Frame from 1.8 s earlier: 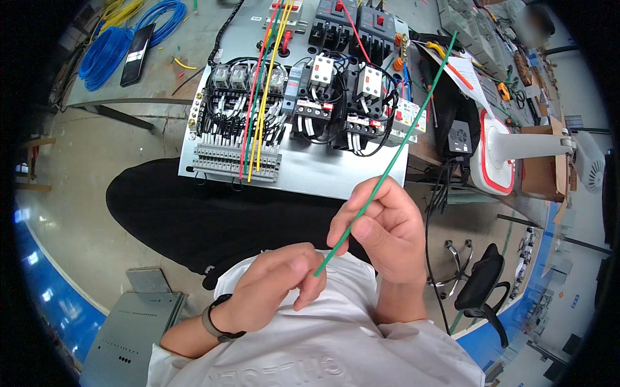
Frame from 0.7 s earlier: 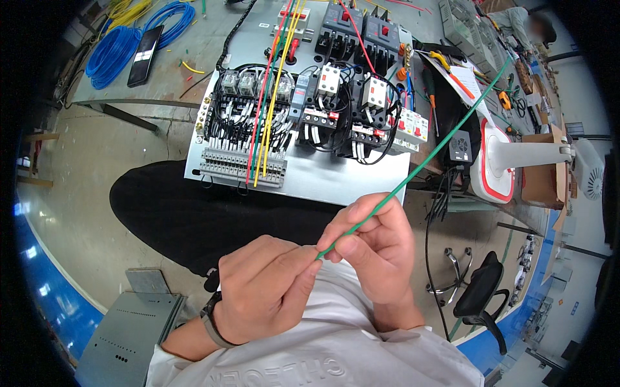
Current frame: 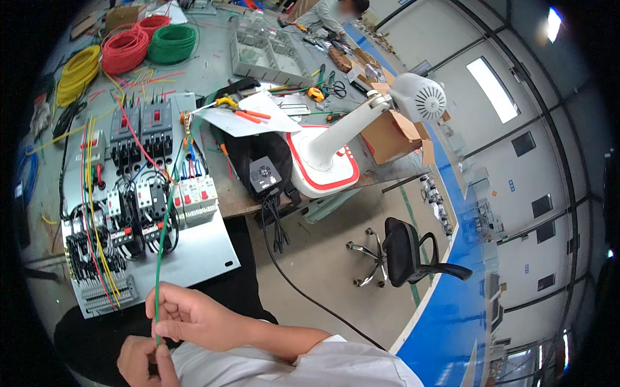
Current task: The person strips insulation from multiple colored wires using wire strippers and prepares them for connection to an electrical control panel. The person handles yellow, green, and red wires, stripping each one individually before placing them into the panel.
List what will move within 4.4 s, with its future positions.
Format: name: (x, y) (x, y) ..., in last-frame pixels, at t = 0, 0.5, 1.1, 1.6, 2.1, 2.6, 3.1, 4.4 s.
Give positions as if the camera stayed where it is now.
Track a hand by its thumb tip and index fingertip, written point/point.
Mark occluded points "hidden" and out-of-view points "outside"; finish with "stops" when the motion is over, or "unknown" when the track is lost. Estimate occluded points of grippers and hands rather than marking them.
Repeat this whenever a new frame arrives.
green wire: (163, 237) (170, 226) (173, 255) (187, 287) (178, 280) (128, 252) (114, 240) (88, 220)
red wire: (138, 140) (138, 140) (138, 140) (138, 140) (138, 140) (138, 140) (138, 140) (124, 123)
left hand: (161, 348)/(158, 351) (182, 361)/(177, 376) (198, 378)/outside outside outside (161, 372)/(160, 385) (153, 361)/(159, 378) (121, 309)/(105, 288)
right hand: (157, 328)/(152, 317) (163, 282)/(157, 277) (179, 239)/(171, 236) (229, 167)/(209, 173) (205, 160)/(189, 166) (134, 278)/(128, 267) (123, 299)/(117, 288) (147, 146)/(153, 142)

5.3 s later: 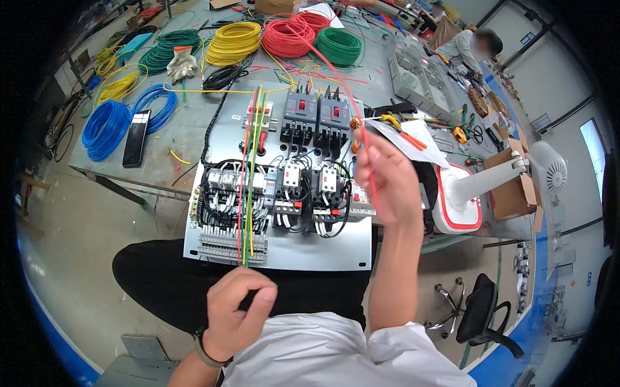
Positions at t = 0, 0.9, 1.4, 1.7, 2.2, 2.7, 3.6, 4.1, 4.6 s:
red wire: (355, 104) (347, 172) (352, 198) (356, 216) (351, 196) (365, 240) (313, 272) (313, 283) (311, 286)
left hand: (270, 288)/(270, 286) (306, 306)/(299, 312) (302, 316)/(289, 330) (298, 319)/(286, 336) (333, 306)/(320, 328) (335, 330)/(319, 354) (273, 315)/(279, 317) (272, 317)/(281, 324) (276, 324)/(281, 324)
right hand: (372, 149)/(357, 135) (307, 295)/(305, 281) (320, 278)/(316, 270) (339, 246)/(334, 241) (345, 234)/(325, 223) (381, 191)/(364, 181) (386, 194)/(352, 200) (364, 244)/(340, 235) (352, 250)/(336, 238)

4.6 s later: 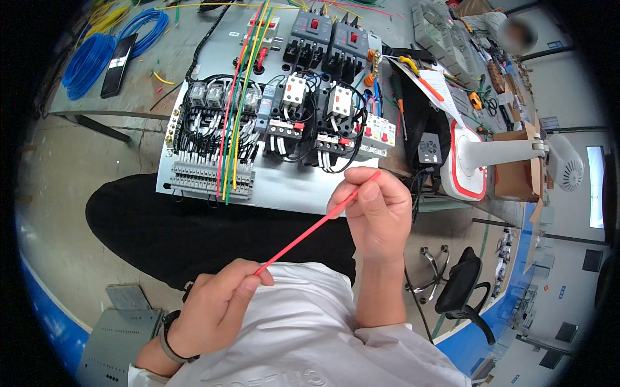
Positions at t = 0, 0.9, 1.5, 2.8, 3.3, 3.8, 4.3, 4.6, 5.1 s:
red wire: (305, 234) (317, 225) (334, 214) (377, 175) (360, 198) (363, 169) (391, 166) (387, 163) (361, 163)
left hand: (257, 281)/(263, 281) (265, 279)/(272, 278) (257, 278)/(268, 277) (262, 280)/(281, 239) (258, 290)/(272, 301) (279, 287)/(278, 296) (288, 279)/(275, 284) (287, 281)/(277, 292) (304, 287)/(281, 293)
right hand: (365, 191)/(343, 174) (334, 213)/(308, 215) (403, 167)/(371, 173) (346, 213)/(315, 222) (388, 176)/(360, 190) (317, 240)/(306, 234) (297, 274)/(300, 252) (295, 276)/(300, 258) (315, 244)/(312, 217)

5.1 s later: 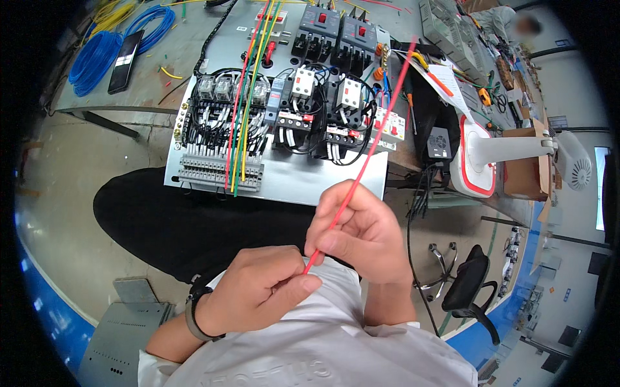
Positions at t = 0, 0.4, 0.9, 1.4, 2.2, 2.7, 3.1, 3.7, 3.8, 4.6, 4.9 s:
red wire: (371, 155) (376, 157) (379, 158) (381, 173) (390, 176) (405, 180) (306, 94) (245, 90) hidden hidden hidden
bundle of red, yellow and green wires: (245, 90) (245, 90) (245, 90) (245, 90) (245, 90) (245, 90) (245, 90) (247, 93) (249, 91) (232, 95) (107, 170)
left hand: (312, 280)/(289, 286) (317, 282)/(291, 287) (315, 289)/(286, 297) (321, 301)/(289, 308) (347, 304)/(313, 309) (333, 315)/(303, 320) (277, 237)/(254, 244) (222, 140)/(226, 124) (231, 141)/(233, 122) (206, 122)/(219, 108) (65, 67)/(97, 48)
right hand: (324, 236)/(322, 209) (329, 242)/(325, 222) (346, 214)/(347, 201) (393, 169)/(370, 159) (405, 147)/(384, 121) (455, 64)/(436, 54) (273, 165)/(261, 157) (245, 139)/(254, 123) (242, 138)/(252, 122) (226, 153)/(233, 114) (175, 280)/(161, 230)

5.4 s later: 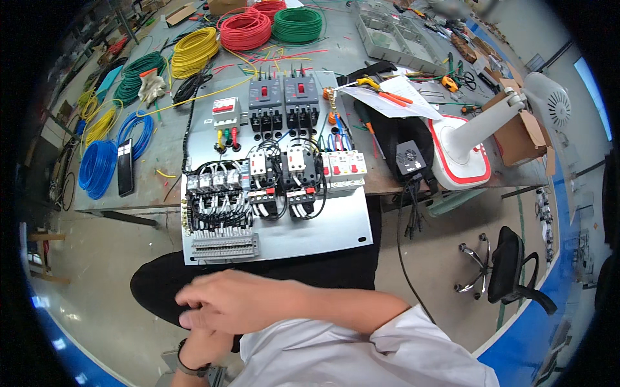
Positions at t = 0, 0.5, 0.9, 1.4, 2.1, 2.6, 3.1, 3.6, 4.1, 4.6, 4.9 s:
bundle of red, yellow and green wires: (191, 277) (248, 287) (248, 283) (232, 288) (222, 294) (217, 296) (221, 294) (221, 300) (225, 298) (238, 297) (251, 280)
orange-handled wire stripper: (389, 97) (385, 90) (381, 85) (369, 54) (281, 284) (275, 289) (277, 290) (285, 289) (285, 289) (292, 286) (304, 271)
left hand: (231, 312)/(236, 309) (246, 288)/(260, 302) (252, 287)/(262, 293) (248, 288)/(242, 287) (242, 298)/(243, 293) (233, 298)/(244, 300) (242, 299)/(247, 299) (249, 302)/(248, 301) (250, 304)/(252, 301) (259, 304)/(261, 301) (265, 285)/(270, 291)
right hand: (193, 321)/(187, 300) (375, 70)/(379, 71) (388, 90)/(390, 92) (412, 69)/(358, 38) (282, 289)/(274, 270) (284, 288)/(270, 269) (283, 291)/(269, 272) (284, 290)/(270, 272) (283, 293)/(270, 273) (282, 295)/(275, 277) (287, 274)/(291, 268)

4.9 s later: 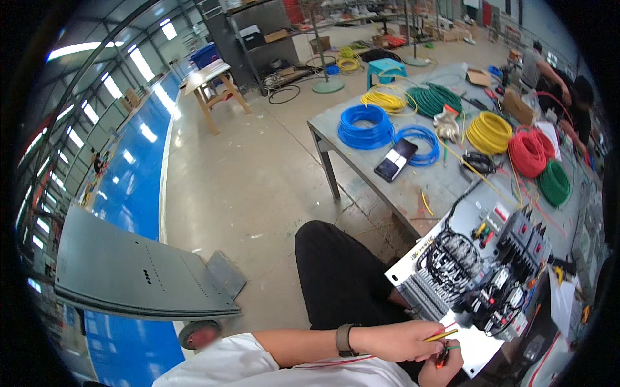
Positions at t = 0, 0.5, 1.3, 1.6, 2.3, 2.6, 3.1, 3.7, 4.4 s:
bundle of red, yellow and green wires: (438, 336) (449, 345) (445, 338) (441, 340) (432, 351) (422, 351) (420, 341) (416, 337) (416, 346)
orange-handled wire stripper: (443, 356) hidden hidden hidden (475, 357) (468, 359) (459, 360) (435, 357) (439, 361)
left hand: (442, 346)/(432, 351) (450, 359)/(444, 358) (445, 347)/(438, 349) (441, 347)/(437, 350) (435, 357)/(429, 352) (430, 360)/(420, 355) (434, 350)/(429, 356) (427, 347)/(431, 345) (423, 355)/(433, 348)
right hand: (432, 348)/(438, 347) (456, 349)/(461, 350) (456, 347)/(456, 351) (444, 358)/(449, 355) (445, 354)/(452, 349) (441, 353)/(450, 350) (446, 355)/(457, 346) (433, 365)/(451, 343) (433, 363)/(448, 345)

